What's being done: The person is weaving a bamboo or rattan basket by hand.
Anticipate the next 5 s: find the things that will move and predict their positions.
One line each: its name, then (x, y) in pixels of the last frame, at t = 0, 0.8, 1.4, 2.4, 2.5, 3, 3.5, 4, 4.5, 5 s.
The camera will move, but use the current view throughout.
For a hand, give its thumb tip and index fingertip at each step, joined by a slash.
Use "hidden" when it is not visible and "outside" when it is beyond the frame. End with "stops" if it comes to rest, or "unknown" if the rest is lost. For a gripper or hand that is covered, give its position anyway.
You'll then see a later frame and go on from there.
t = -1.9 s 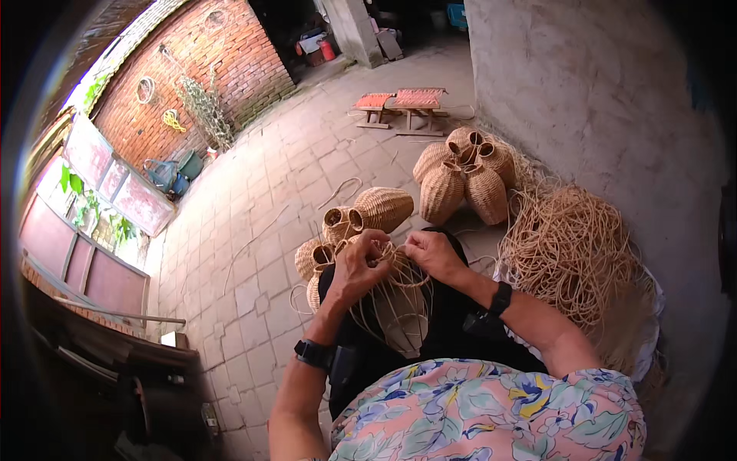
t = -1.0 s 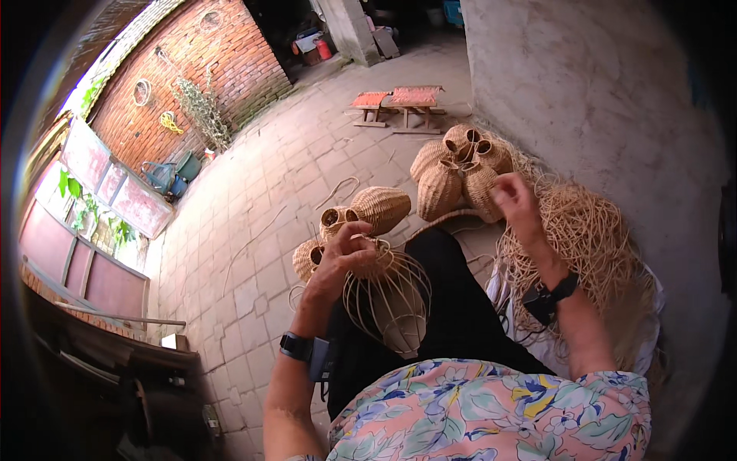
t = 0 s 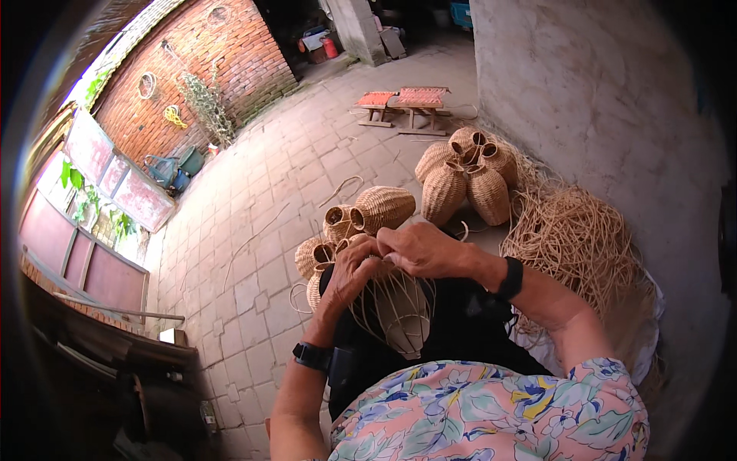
tan weaving strand: (463, 230) (424, 210) (460, 242) (464, 265) (466, 265) (454, 250) (417, 251) (431, 263) (410, 265) (438, 221)
left hand: (377, 263)/(380, 255) (373, 261)/(373, 260) (376, 257)/(375, 260) (383, 259)/(372, 258) (385, 257)/(373, 256) (368, 256)/(370, 243) (375, 263)/(378, 260) (384, 258)/(377, 262) (386, 260)/(374, 260) (384, 256)/(373, 256)
right hand: (392, 259)/(390, 249) (476, 206)/(472, 186) (396, 281)/(397, 279) (391, 257)/(397, 252) (392, 256)/(397, 252) (380, 250)/(387, 243) (395, 284)/(400, 286) (459, 269)/(466, 270) (432, 263)/(425, 272) (399, 243)/(394, 242)

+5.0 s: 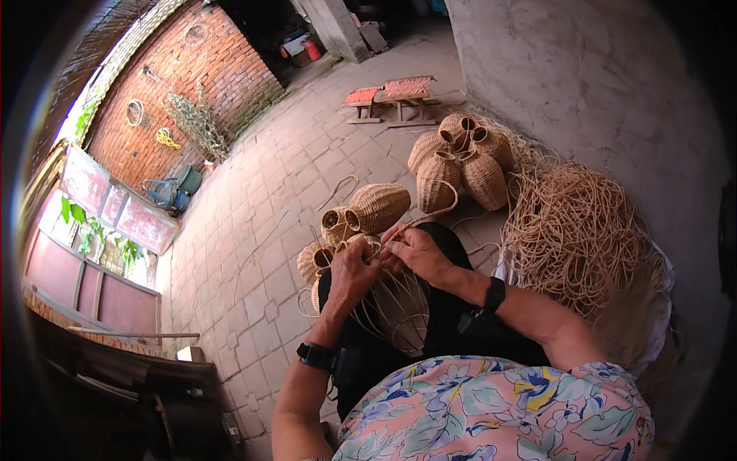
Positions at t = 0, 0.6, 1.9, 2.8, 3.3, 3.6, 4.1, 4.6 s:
partly woven basket frame: (394, 295) (387, 298) (390, 301) (383, 301) (384, 303) (383, 304) (379, 301) (386, 302)
tan weaving strand: (426, 217) (395, 232) (382, 265) (369, 252) (375, 233) (373, 237) (382, 229) (398, 237)
left hand: (376, 258)/(365, 259) (380, 252)/(377, 255) (386, 273)/(374, 256) (360, 258)/(352, 242) (361, 284)/(360, 276) (361, 284)/(362, 278) (332, 281)/(338, 273) (358, 284)/(354, 276)
right hand: (388, 243)/(383, 243) (399, 284)/(394, 272) (390, 271)/(391, 282) (374, 272)/(377, 262) (379, 256)/(380, 260) (380, 260)/(381, 265) (407, 256)/(403, 273) (420, 262)/(416, 280)

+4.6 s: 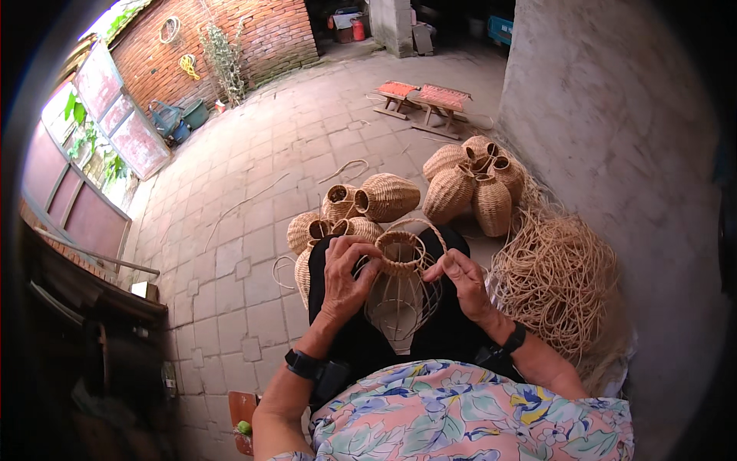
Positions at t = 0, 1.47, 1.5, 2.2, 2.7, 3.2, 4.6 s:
tan weaving strand: (432, 228) (415, 228) (415, 230) (410, 243) (409, 245) (417, 249) (410, 255)
left hand: (376, 263)/(375, 254) (401, 260)/(393, 256) (403, 259)/(395, 255) (403, 250)/(400, 246) (404, 253)/(399, 247) (397, 249)/(395, 244) (388, 242)/(384, 233)
right hand: (447, 258)/(435, 275) (418, 263)/(422, 257) (422, 264)/(428, 258) (403, 279)/(408, 269) (402, 278)/(408, 266) (395, 279)/(398, 268) (412, 259)/(418, 256)

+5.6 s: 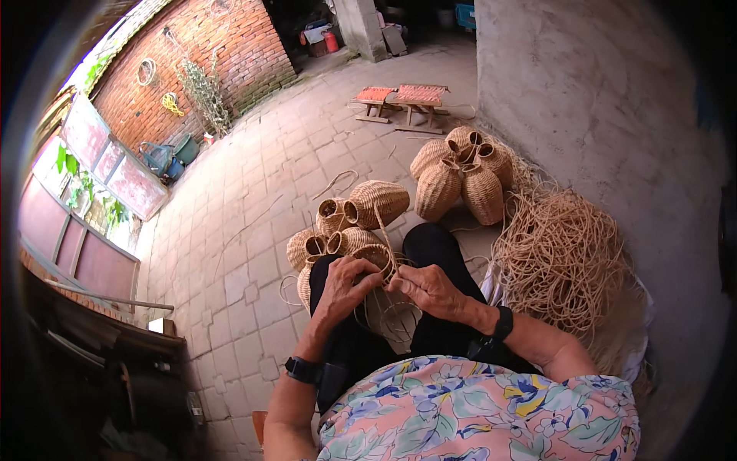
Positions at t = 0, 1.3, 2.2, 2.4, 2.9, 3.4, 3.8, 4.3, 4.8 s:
tan weaving strand: (386, 239) (390, 252) (411, 294) (417, 304) (405, 265) (392, 257) (393, 270) (394, 286) (427, 255)
left hand: (377, 281)/(375, 277) (383, 269)/(379, 263) (381, 267)/(383, 261) (384, 285)/(387, 266) (387, 267)/(383, 253) (376, 257)/(368, 244) (370, 268)/(367, 249) (383, 272)/(380, 261) (386, 273)/(381, 263)
right hand: (393, 285)/(395, 286) (406, 286)/(406, 274) (391, 288)/(391, 276) (400, 301)/(399, 304) (407, 266)/(416, 267) (399, 261)/(401, 256) (380, 281)/(384, 271) (404, 292)/(397, 289) (414, 258)/(408, 255)

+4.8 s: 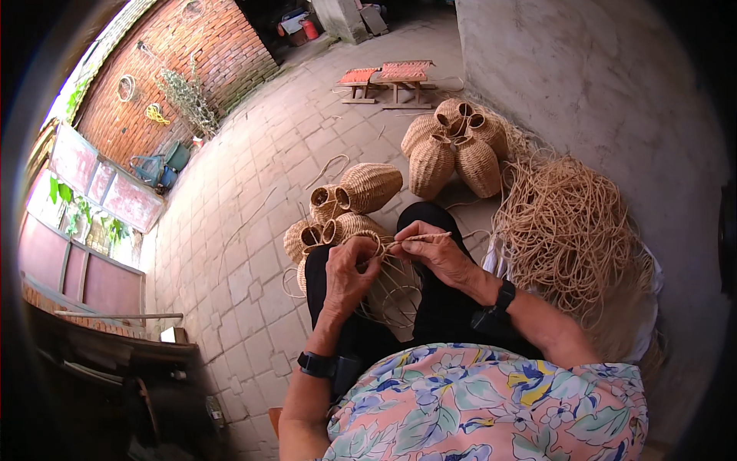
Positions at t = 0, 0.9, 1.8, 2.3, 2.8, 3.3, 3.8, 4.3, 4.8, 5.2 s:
partly woven basket frame: (387, 285) (381, 288) (380, 292) (379, 292) (382, 295) (373, 299) (372, 298) (368, 297) (372, 295) (367, 290)
tan weaving strand: (419, 237) (386, 261) hidden hidden hidden hidden (369, 258) (336, 231) (361, 227) (348, 222)
left hand: (379, 260)/(373, 251) (372, 243)/(377, 237) (376, 244)/(377, 232) (376, 244)/(379, 230) (375, 245)/(377, 229) (364, 256)/(374, 243) (366, 271)/(362, 244) (341, 259)/(331, 237) (350, 273)/(352, 259) (352, 266)/(354, 257)
right hand: (406, 242)/(399, 239) (401, 275)/(396, 267) (383, 275)/(385, 263) (384, 279)/(383, 263) (383, 272)/(384, 256) (383, 272)/(387, 266) (372, 265)/(381, 257) (358, 271)/(361, 258) (363, 258)/(366, 257) (352, 246)/(354, 249)

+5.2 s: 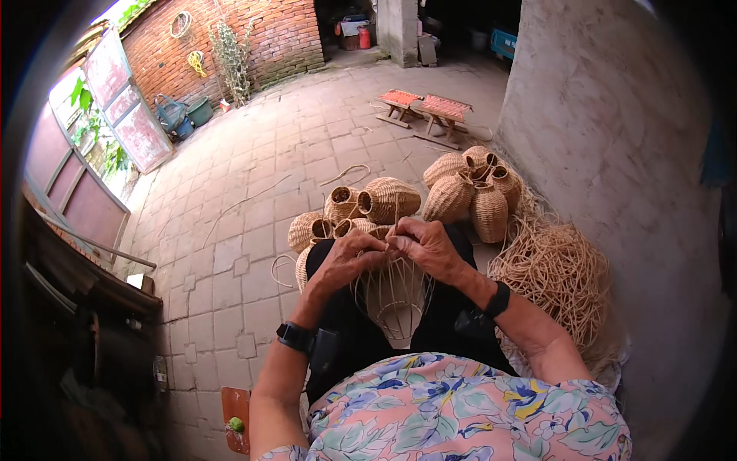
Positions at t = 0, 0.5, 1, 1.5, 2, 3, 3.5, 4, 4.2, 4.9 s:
tan weaving strand: (396, 217) (409, 262) (398, 250) (396, 252) hidden hidden hidden hidden hidden (410, 256)
left hand: (381, 259)/(384, 253) (383, 256)/(385, 251) (383, 258)/(384, 251) (387, 260)/(385, 252) (387, 259)/(387, 254) (392, 255)/(390, 257) stops
right hand: (392, 239)/(392, 243) (426, 273)/(423, 270) (403, 258)/(404, 252) (402, 264)/(404, 256) (397, 278)/(397, 271) (405, 306)/(402, 299) (395, 305)/(395, 300) (400, 288)/(402, 286) (397, 247)/(398, 251) (415, 259)/(420, 256)

